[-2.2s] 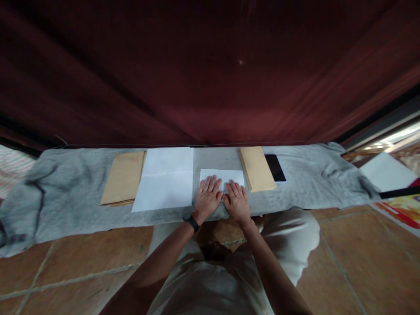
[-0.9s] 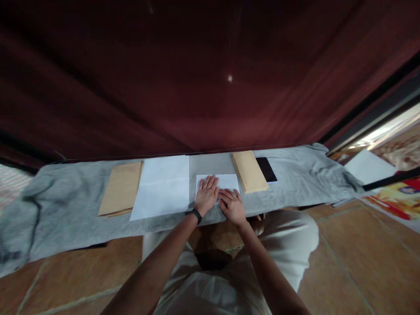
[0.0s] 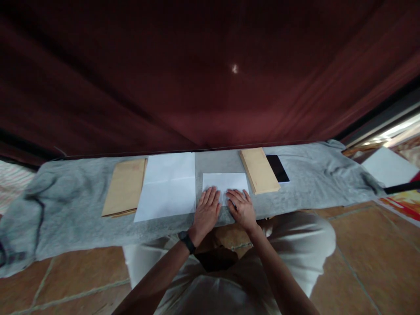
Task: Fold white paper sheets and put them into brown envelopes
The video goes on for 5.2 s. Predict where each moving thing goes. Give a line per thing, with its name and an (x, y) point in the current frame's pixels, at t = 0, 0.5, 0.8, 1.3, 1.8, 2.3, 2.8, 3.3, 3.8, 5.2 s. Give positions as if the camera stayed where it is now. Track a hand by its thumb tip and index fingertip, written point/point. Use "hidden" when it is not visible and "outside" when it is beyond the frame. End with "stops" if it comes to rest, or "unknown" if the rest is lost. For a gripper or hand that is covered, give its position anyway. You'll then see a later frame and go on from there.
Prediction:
left hand: (219, 205)/(219, 192) (220, 218)/(217, 201) (225, 219)/(221, 202) (229, 220)/(228, 206) (230, 220)/(229, 205) (227, 209)/(228, 197) (230, 192)/(231, 182) (227, 189)/(228, 177) (227, 190)/(228, 178) (229, 210)/(230, 198)
right hand: (230, 202)/(225, 196) (232, 206)/(227, 197) (228, 195)/(221, 187) (221, 193)/(213, 188) (215, 185)/(209, 180) (229, 199)/(224, 189) (231, 201)/(225, 194) (233, 210)/(223, 201) (232, 212)/(224, 205) (227, 187)/(225, 177)

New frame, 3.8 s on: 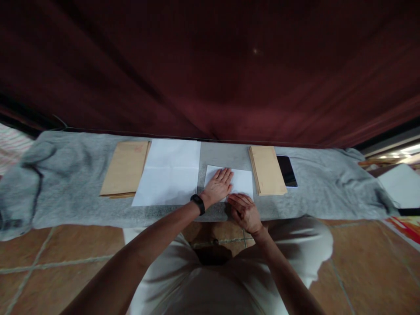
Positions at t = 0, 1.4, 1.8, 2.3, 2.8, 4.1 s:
left hand: (231, 186)/(233, 174) (230, 207)/(232, 195) (230, 206)/(232, 194) (230, 207)/(232, 193) (226, 207)/(223, 191) (222, 190)/(218, 176)
right hand: (233, 210)/(225, 201) (231, 183)/(231, 173) (233, 181)/(240, 171) (233, 191)/(236, 179) (232, 193)/(236, 180) (230, 193)/(237, 180)

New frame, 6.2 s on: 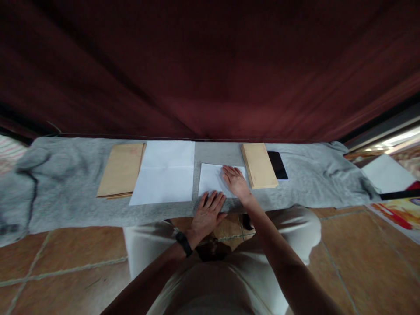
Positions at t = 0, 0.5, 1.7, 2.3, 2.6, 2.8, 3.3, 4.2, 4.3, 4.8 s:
left hand: (226, 214)/(226, 198) (226, 215)/(225, 200) (233, 198)/(231, 184) (220, 192)/(219, 180) (226, 194)/(227, 181) (227, 194)/(227, 181) (228, 195)/(227, 181) (228, 196)/(227, 182) (228, 196)/(227, 182) (227, 195)/(224, 181)
right hand: (224, 176)/(221, 170) (226, 199)/(221, 192) (228, 206)/(224, 197) (228, 206)/(224, 196) (229, 205)/(227, 193) (233, 204)/(235, 190) (231, 184)/(231, 174) (230, 177)/(232, 167) (230, 180)/(231, 170) (232, 189)/(233, 177)

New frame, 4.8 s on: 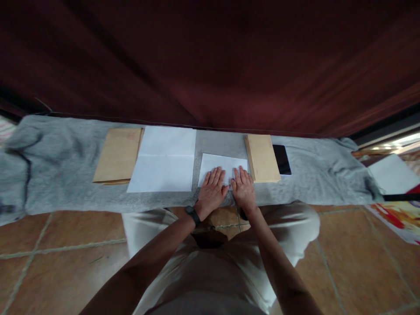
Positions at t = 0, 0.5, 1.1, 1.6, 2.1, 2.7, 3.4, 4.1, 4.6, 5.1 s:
folded white paper sheet: (224, 172) (224, 173) (224, 172) (222, 172) (226, 164) (222, 172) stops
left hand: (227, 187)/(224, 173) (213, 185)/(208, 171) (206, 191)/(210, 180) (205, 184)/(212, 177) (206, 174)/(202, 165) (210, 182)/(207, 169) (208, 181)/(210, 172) (233, 172)/(232, 160) (216, 170)/(212, 157) (224, 194)/(224, 180)
right hand: (232, 181)/(235, 170) (232, 182)/(235, 170) (224, 195)/(222, 182) (229, 188)/(224, 177) (240, 170)/(234, 169) (229, 184)/(229, 171) (224, 186)/(224, 174) (224, 186)/(223, 176) (225, 186)/(224, 175) (222, 171)/(220, 161)

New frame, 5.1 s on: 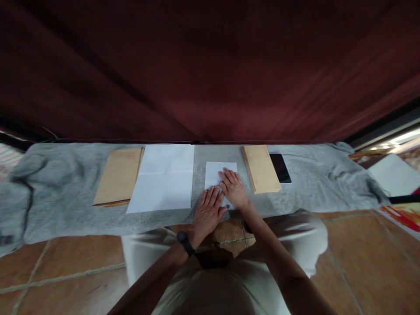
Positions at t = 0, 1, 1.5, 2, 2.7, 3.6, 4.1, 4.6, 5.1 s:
left hand: (225, 208)/(224, 194) (216, 210)/(222, 200) (210, 203)/(215, 200) (209, 201)/(210, 198) (206, 189)/(206, 191) (205, 188)/(205, 190) (205, 186)/(205, 188) (204, 186)/(205, 190) (205, 184)/(204, 187)
right hand: (221, 184)/(220, 173) (231, 211)/(229, 197) (235, 210)/(230, 200) (241, 199)/(237, 199) (238, 188)/(237, 189) (237, 187)/(238, 188) (236, 187)/(237, 192) stops

